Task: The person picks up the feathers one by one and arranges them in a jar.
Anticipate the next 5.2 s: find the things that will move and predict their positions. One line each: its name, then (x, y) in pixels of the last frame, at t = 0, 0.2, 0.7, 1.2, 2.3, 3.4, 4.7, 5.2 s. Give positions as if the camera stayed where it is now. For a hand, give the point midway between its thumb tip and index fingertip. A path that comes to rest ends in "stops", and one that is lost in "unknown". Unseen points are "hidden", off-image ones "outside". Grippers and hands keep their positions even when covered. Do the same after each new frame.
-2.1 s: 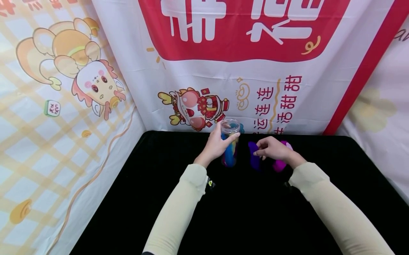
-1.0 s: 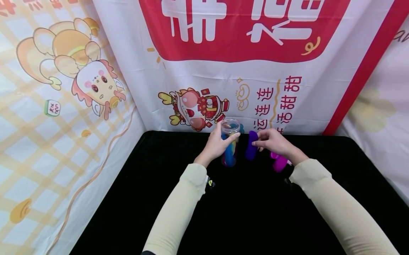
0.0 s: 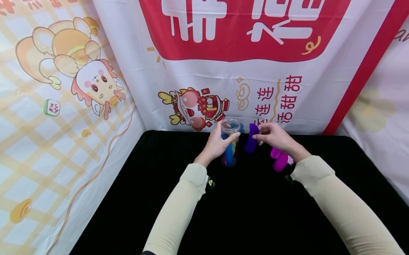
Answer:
dark purple feather: (252, 139) (252, 138) (252, 136) (252, 134) (252, 128) (252, 119) (247, 111) (245, 113)
right hand: (250, 137) (249, 136) (249, 133) (249, 133) (249, 126) (250, 118) (244, 109) (242, 113)

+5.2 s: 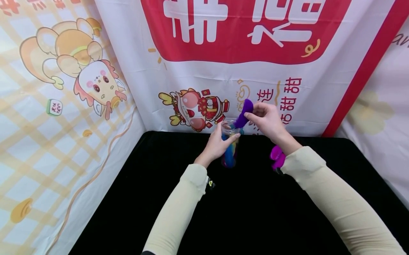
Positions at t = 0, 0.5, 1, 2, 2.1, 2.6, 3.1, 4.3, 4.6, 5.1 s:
dark purple feather: (245, 114) (242, 116) (239, 118) (234, 118) (234, 118) (234, 121) (232, 146) stops
right hand: (242, 113) (241, 117) (238, 119) (232, 119) (231, 119) (231, 121) (231, 123) (245, 125) (252, 128) (259, 133)

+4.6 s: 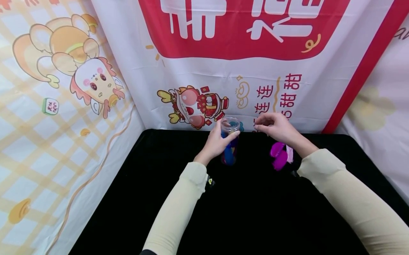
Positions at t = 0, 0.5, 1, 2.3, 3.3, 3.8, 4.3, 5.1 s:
light pink feather: (289, 154) (289, 154) (289, 154) (289, 154) (289, 152) (289, 152) (292, 150) (290, 144)
right hand: (251, 126) (259, 131) (267, 136) (283, 140) (286, 146) (285, 146) (288, 143) (288, 135)

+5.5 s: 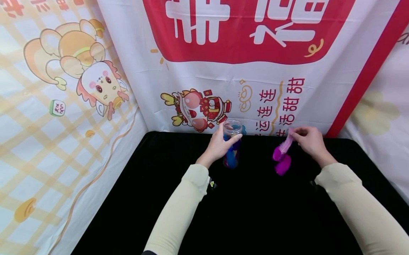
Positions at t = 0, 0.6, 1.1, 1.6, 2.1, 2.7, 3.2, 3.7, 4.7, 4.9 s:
light pink feather: (287, 142) (279, 133) (269, 126) (260, 118) (247, 114) (238, 123) (235, 129) (233, 131) (232, 148) (232, 148)
right hand: (286, 133) (279, 125) (272, 119) (263, 111) (249, 106) (236, 113) (232, 124) (230, 127) (243, 126) (246, 126)

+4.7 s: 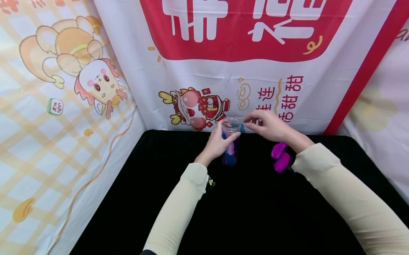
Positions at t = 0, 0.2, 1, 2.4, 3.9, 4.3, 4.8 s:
right hand: (241, 124) (244, 125) (256, 126) (284, 145) (280, 164) stops

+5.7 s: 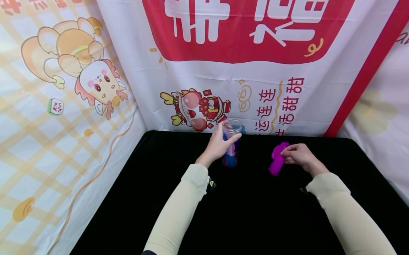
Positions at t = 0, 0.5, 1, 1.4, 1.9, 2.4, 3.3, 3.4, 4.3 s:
magenta feather: (277, 164) (274, 158) (272, 149) (270, 144) (267, 138) (262, 126) (250, 112) (248, 112) (238, 118)
right hand: (277, 153) (277, 146) (274, 137) (272, 133) (268, 127) (263, 116) (251, 102) (250, 101) (238, 108)

